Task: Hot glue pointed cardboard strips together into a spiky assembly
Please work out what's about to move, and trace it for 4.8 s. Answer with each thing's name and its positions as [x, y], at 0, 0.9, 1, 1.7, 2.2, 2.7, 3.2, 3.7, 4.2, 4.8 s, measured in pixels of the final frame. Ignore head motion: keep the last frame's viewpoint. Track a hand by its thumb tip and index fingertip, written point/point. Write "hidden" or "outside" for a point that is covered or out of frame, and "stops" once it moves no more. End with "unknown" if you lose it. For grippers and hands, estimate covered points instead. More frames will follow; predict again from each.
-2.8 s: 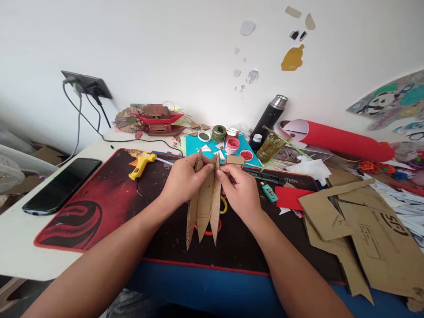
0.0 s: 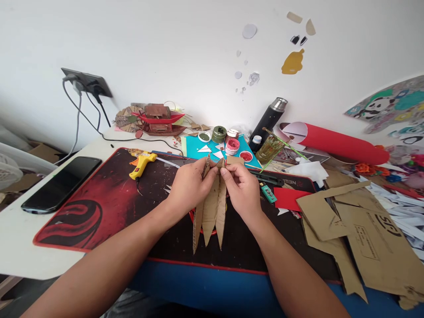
pointed cardboard strip assembly: [210, 202] [210, 204] [209, 205] [211, 206] [214, 207] [221, 196] [220, 200] [222, 203] [221, 205] [217, 206]
left hand: [215, 168]/[212, 173] [214, 169]/[205, 177] [214, 169]/[206, 177] [215, 169]/[207, 176] [220, 167]/[218, 170] [201, 141]/[219, 155] [215, 156]/[224, 155] [215, 159]/[222, 158] [218, 161]/[224, 161] [219, 157]/[224, 159]
right hand: [223, 169]/[223, 176] [222, 169]/[223, 179] [221, 170]/[223, 180] [221, 170]/[223, 179] [221, 169]/[221, 176] [221, 169]/[216, 170] [217, 171]/[211, 172] [215, 172]/[209, 172] [214, 173]/[211, 176] [212, 174]/[206, 168]

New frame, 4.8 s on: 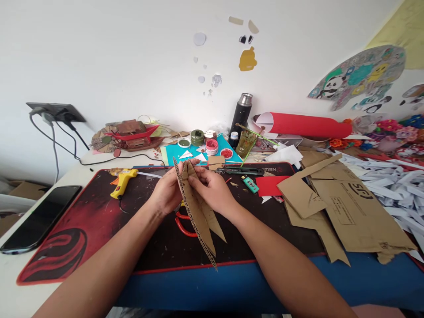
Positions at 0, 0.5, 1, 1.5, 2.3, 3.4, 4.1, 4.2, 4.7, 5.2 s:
pointed cardboard strip assembly: [197, 208] [198, 199] [197, 197] [195, 201] [194, 203] [194, 202] [214, 173] [214, 174] [208, 171] [208, 171]
left hand: [189, 161]/[198, 162] [182, 156]/[196, 160] [195, 175]/[191, 168] [196, 176]/[192, 170] [197, 177]/[194, 170] [197, 176]/[193, 171] [208, 191]/[209, 183] [208, 192]/[207, 187] [204, 194]/[203, 187] [198, 191]/[199, 186]
right hand: [188, 178]/[182, 174] [201, 168]/[204, 178] [199, 170]/[202, 177] [197, 174]/[196, 174] [197, 176]/[194, 172] [197, 175]/[194, 174] [227, 153]/[227, 153] [226, 153]/[226, 154] [219, 157]/[220, 159] [217, 157]/[215, 156]

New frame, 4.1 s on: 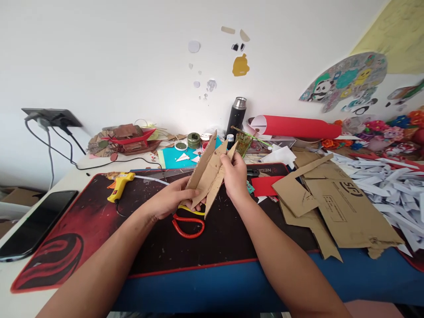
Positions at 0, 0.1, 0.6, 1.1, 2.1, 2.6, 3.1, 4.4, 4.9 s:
pointed cardboard strip assembly: [210, 175] [210, 175] [204, 173] [204, 173] [193, 180] [191, 182] [195, 183] [199, 186] [202, 187]
left hand: [204, 192]/[205, 185] [204, 193]/[204, 189] [200, 195]/[200, 189] [195, 193]/[195, 188] [193, 180]/[196, 175] [194, 183]/[197, 177] unknown
right hand: [223, 155]/[222, 155] [221, 155]/[221, 156] [215, 159]/[215, 161] [212, 159]/[210, 158] [196, 166]/[195, 166] [204, 162]/[188, 172] [198, 163]/[194, 178] [195, 166]/[193, 178] [201, 161]/[197, 174]

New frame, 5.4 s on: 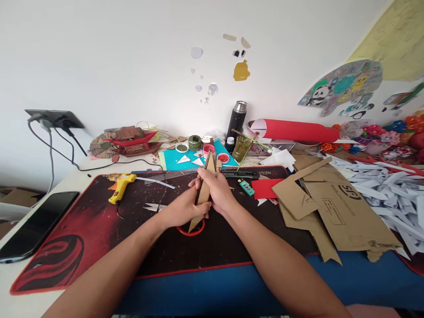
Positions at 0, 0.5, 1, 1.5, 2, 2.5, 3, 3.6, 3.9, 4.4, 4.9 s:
pointed cardboard strip assembly: [204, 189] [205, 189] [207, 187] [208, 191] [209, 191] [209, 191] [209, 192] [209, 191] [206, 182] [198, 181] [198, 180]
left hand: [212, 206]/[208, 201] [211, 206]/[208, 197] [208, 202]/[208, 186] [209, 205]/[209, 194] [209, 205]/[209, 194] [210, 205]/[210, 193] [209, 205]/[209, 194] [211, 205]/[210, 195] [208, 199]/[207, 185] [192, 171]/[203, 176] [192, 170]/[199, 174]
right hand: [198, 168]/[200, 179] [198, 169]/[201, 181] [207, 162]/[204, 171] [205, 167]/[211, 182] [206, 168]/[211, 181] [206, 169]/[211, 181] [206, 170]/[212, 182] [206, 170]/[211, 182] [203, 166]/[201, 171] [205, 162]/[194, 166] [211, 160]/[195, 165]

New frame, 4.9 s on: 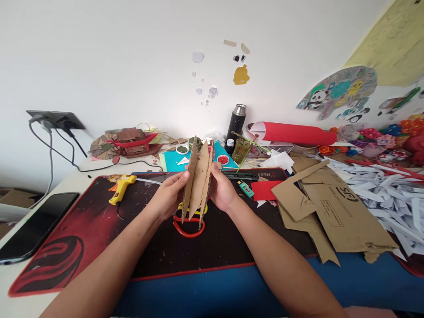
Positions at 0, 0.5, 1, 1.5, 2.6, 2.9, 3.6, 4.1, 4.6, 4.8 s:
pointed cardboard strip assembly: [198, 181] [197, 179] [198, 178] [195, 177] [195, 174] [194, 172] [194, 175] [189, 170] [188, 170] [184, 165]
left hand: [193, 172]/[199, 175] [197, 179]/[196, 178] [200, 178]/[197, 177] [191, 173]/[198, 176] [192, 174]/[193, 176] [191, 172]/[194, 176] [191, 172]/[194, 176] [185, 168]/[186, 172] [186, 169]/[186, 172] [181, 166]/[181, 170]
right hand: [212, 162]/[196, 167] [202, 168]/[192, 173] [204, 165]/[192, 173] [202, 168]/[197, 172] stops

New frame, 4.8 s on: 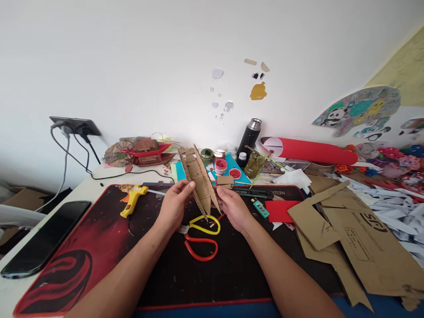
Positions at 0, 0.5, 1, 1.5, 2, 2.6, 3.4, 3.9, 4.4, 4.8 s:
pointed cardboard strip assembly: [199, 181] [200, 184] [203, 187] [211, 197] [212, 195] [213, 196] [203, 185] stops
left hand: [198, 183]/[195, 185] [200, 185]/[197, 186] [201, 185]/[199, 189] [211, 195]/[209, 196] [210, 193]/[209, 193] [212, 195]/[211, 196] [201, 186]/[201, 187] stops
right hand: [216, 187]/[206, 190] [209, 194]/[204, 193] [220, 183]/[210, 188] [220, 184]/[213, 186] [222, 182]/[214, 186] [221, 183]/[214, 185] [212, 191]/[210, 191] stops

